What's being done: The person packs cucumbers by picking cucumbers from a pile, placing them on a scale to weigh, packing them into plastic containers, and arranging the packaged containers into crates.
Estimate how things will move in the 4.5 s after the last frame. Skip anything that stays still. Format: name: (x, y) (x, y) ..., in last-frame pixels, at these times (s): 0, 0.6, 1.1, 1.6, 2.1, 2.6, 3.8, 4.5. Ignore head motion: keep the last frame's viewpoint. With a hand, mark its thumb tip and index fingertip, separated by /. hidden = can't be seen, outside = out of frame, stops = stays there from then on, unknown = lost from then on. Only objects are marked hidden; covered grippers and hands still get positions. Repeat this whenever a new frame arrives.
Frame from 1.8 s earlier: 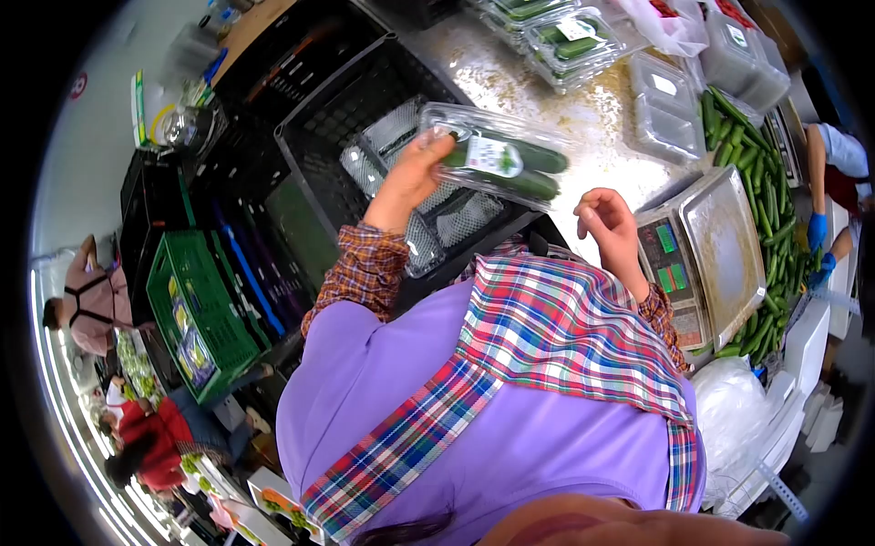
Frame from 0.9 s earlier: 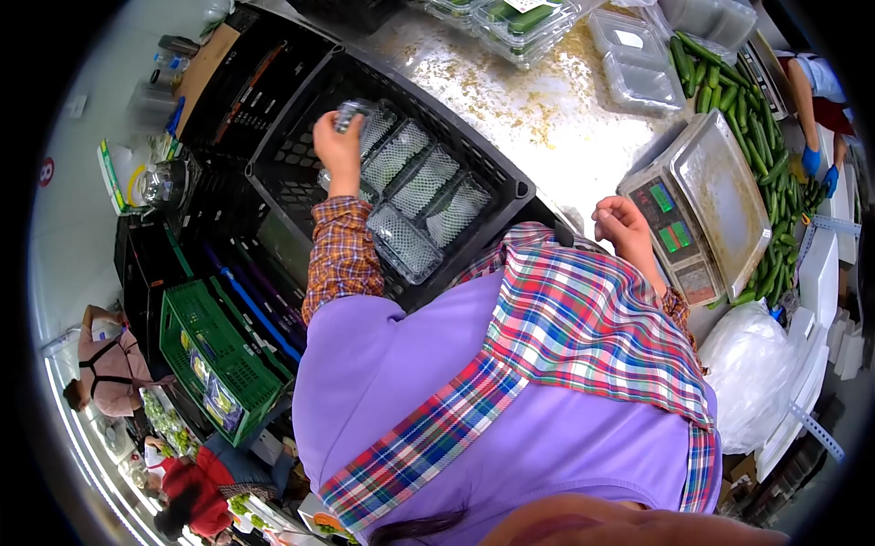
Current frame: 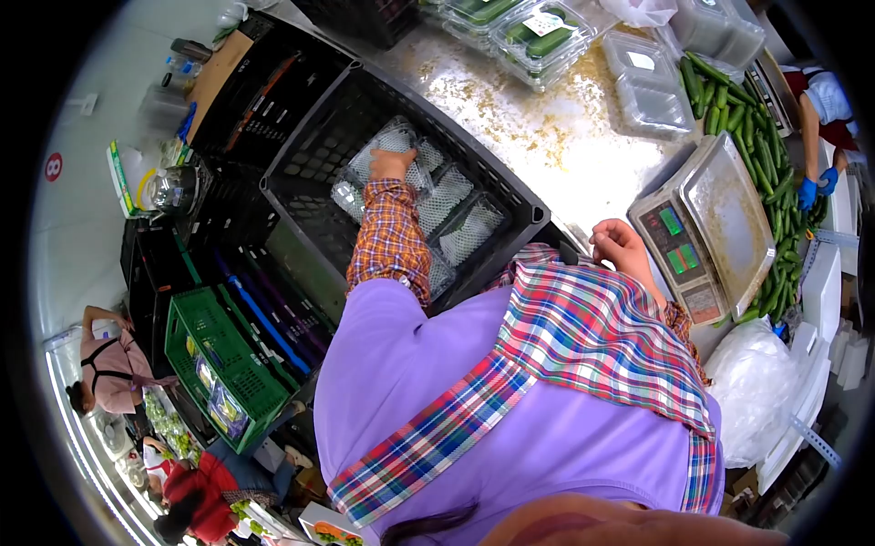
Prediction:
clear clamshell packed with cucumbers: (395, 142) (404, 162) (377, 148) (371, 140) (351, 142) (345, 144) (359, 147) (359, 147)
left hand: (416, 153)/(370, 156) (391, 151)/(397, 166) (368, 157)/(381, 163) (358, 154)/(382, 148) (373, 150)/(365, 139) (357, 164)/(351, 153) (374, 162)/(340, 140) (370, 107)/(357, 91)
right hand: (599, 235)/(595, 230) (590, 233)/(587, 229) (594, 235)/(590, 230) (602, 245)/(598, 239) (584, 256)/(580, 250) (581, 261)/(576, 257) (567, 251)/(563, 245) (669, 282)/(672, 269)

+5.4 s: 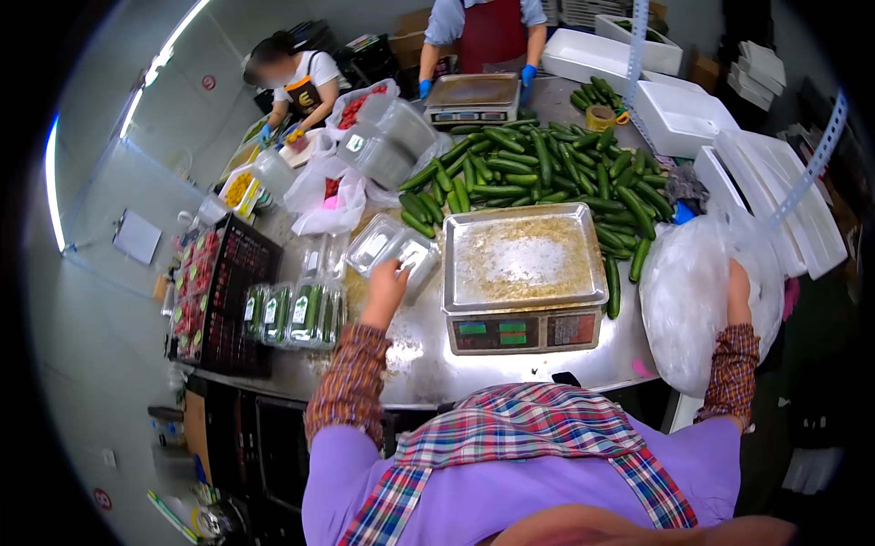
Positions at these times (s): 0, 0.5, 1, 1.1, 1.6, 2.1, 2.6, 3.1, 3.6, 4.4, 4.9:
empty clear clamshell with label: (392, 253) (392, 253) (392, 253) (392, 253) (395, 263) (386, 258) (319, 239) (380, 345) (387, 371) stops
white foam net sleeve: hidden (754, 264) (791, 315) (793, 333) (610, 303) (520, 292) (447, 284) (395, 277) (419, 353) (416, 359) (428, 381)
left hand: (407, 267)/(400, 264) (415, 270)/(411, 271) (402, 261)/(400, 258) (394, 247)/(388, 250) (369, 238)/(363, 247) (379, 245)/(374, 254) (293, 237)/(299, 247) (405, 380)/(395, 382) (412, 356)/(407, 348) (391, 350)/(408, 350) (421, 370)/(426, 375)
right hand: (722, 267)/(724, 267) (759, 268)/(764, 254) (793, 310)/(797, 295) (796, 326)/(800, 309) (613, 299)/(617, 270) (404, 284)/(398, 282) (408, 288)/(407, 288) (399, 271)/(393, 261) (421, 356)/(422, 349) (430, 368)/(415, 335) (424, 376)/(423, 364)

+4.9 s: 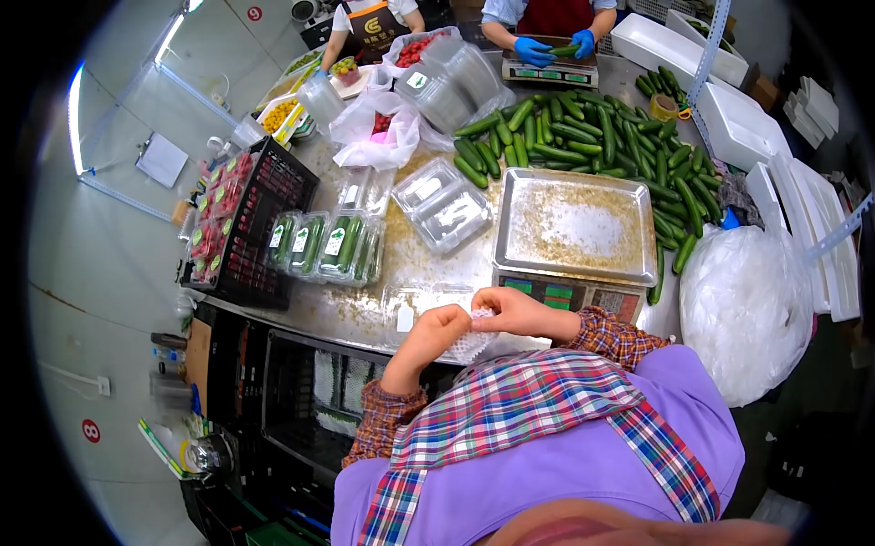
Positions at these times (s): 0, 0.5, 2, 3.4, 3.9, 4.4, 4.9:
white foam net sleeve: (473, 332) (474, 326) (461, 310) (448, 319) (449, 319) (448, 316) (443, 308)
left hand: (468, 319)/(471, 326) (462, 325)/(475, 319) (401, 297)/(423, 293) (424, 328)/(429, 326) (443, 340)/(445, 336) (454, 341)/(453, 341) (434, 332)/(437, 331)
right hand: (471, 326)/(471, 313) (480, 312)/(473, 308) (498, 262)/(484, 273) (459, 284)/(448, 285) (444, 301)/(440, 302) (448, 293)/(442, 295) (455, 285)/(446, 280)

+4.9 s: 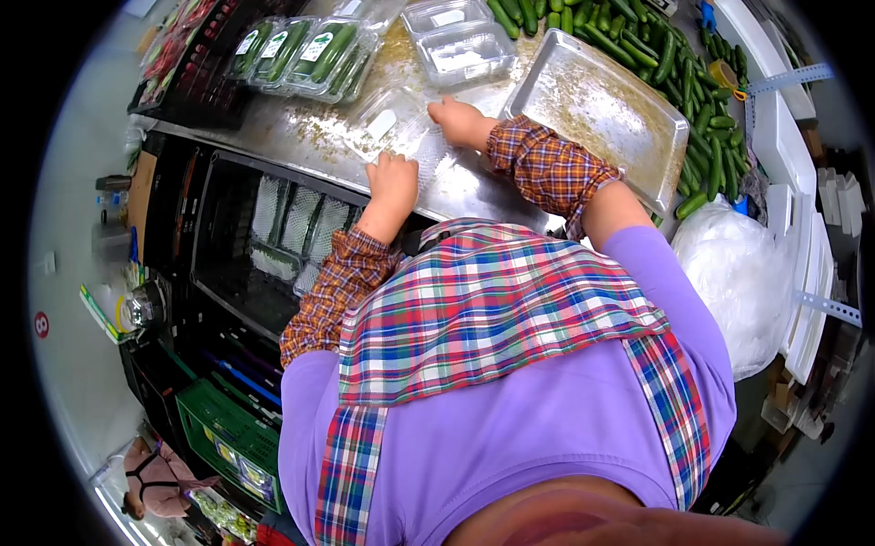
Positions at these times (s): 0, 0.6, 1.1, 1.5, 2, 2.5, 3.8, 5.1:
empty clear clamshell with label: (399, 134) (411, 130) (412, 125) (425, 125) (410, 129) (408, 136) (401, 144) (428, 118)
white foam net sleeve: (425, 147) (425, 141) (424, 162) (439, 161) (425, 155) (424, 162) (427, 167) (449, 152)
left hand: (408, 172)/(411, 171) (410, 154)/(409, 145) (425, 149)/(419, 144) (451, 141)/(435, 142) (431, 150)/(424, 150) (439, 164)/(424, 157) (441, 172)/(424, 166) (456, 90)/(442, 100)
right hand: (447, 126)/(437, 117) (451, 137)/(448, 134) (444, 145)/(448, 146) (470, 146)/(471, 146) (688, 99)/(688, 99) (674, 56)/(688, 64) (687, 72)/(694, 69) (747, 94)/(733, 83)

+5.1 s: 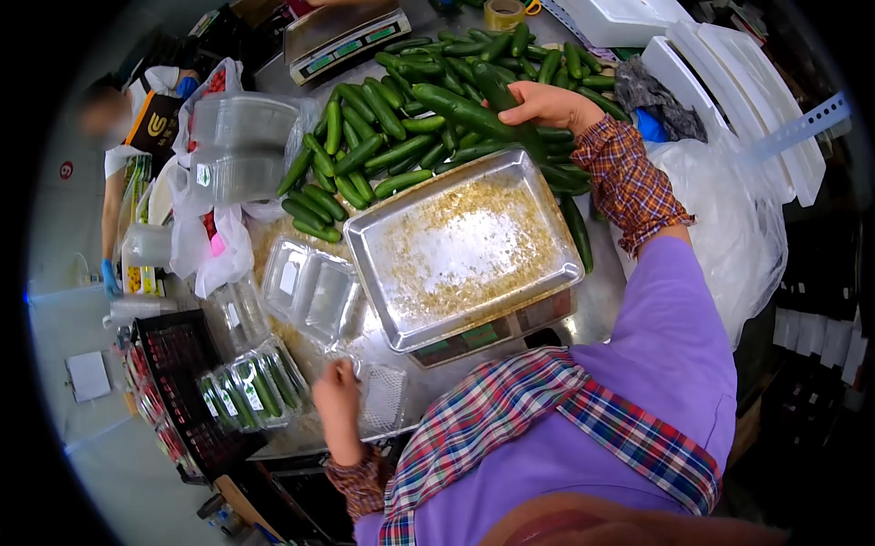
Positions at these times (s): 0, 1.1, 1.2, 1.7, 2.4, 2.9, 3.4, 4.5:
dark green cucumber: (465, 112) (416, 268) (416, 268) (411, 290) (426, 257) (415, 256) stops
glossy green cucumber: hidden (593, 66) (578, 53) (524, 33) (478, 172) (525, 313) (524, 335) (508, 377)
left hand: (348, 363)/(349, 370) (436, 270)/(415, 258) (438, 269)/(418, 257) (439, 287)/(410, 269) (428, 274)/(400, 247) (457, 323)/(463, 310) (460, 350)/(463, 342) (453, 419)/(457, 426)
right hand: (498, 118)/(481, 112) (592, 78)/(599, 65) (568, 56)/(573, 50) (516, 33)/(524, 43) (519, 166)/(475, 178) (548, 298)/(525, 332) (548, 325)/(526, 360) (534, 377)/(517, 366)

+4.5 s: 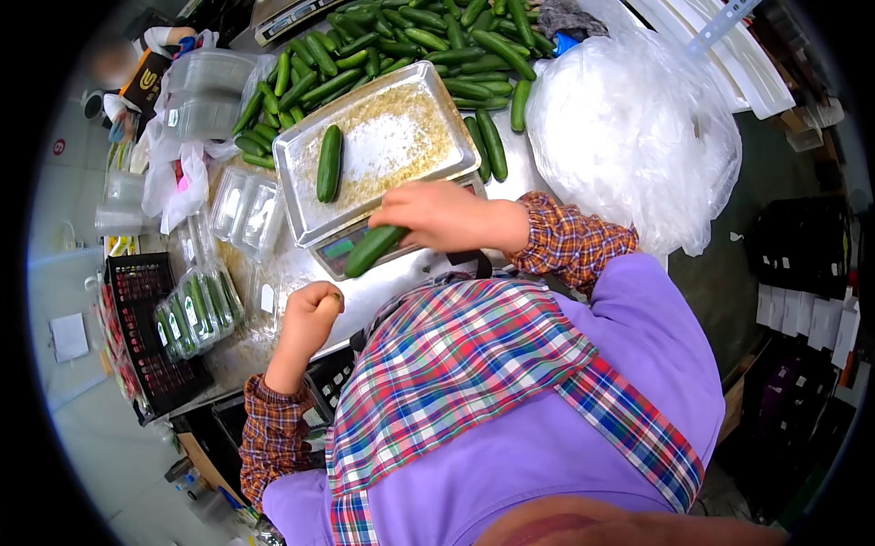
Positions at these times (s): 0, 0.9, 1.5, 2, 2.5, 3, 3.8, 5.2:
glossy green cucumber: (379, 244) (346, 162) (332, 175) (342, 173) (357, 148) (448, 51) (472, 6) (471, 8)
small cucumber stem: (338, 298) (381, 286) (407, 278) (442, 265) hidden hidden hidden hidden
left hand: (332, 299)/(337, 309) (358, 288)/(372, 302) (388, 271)/(396, 275) (424, 256)/(429, 259) (434, 201)/(439, 194) (252, 151)/(249, 150) (285, 60)/(264, 58) (362, 22)/(351, 11)
right hand: (406, 246)/(379, 224) (358, 136)/(335, 142) (368, 148)/(348, 141) (348, 168)/(333, 167) (349, 134)/(351, 114) (441, 28)/(436, 34) (469, 20)/(479, 1) (472, 21)/(473, 1)

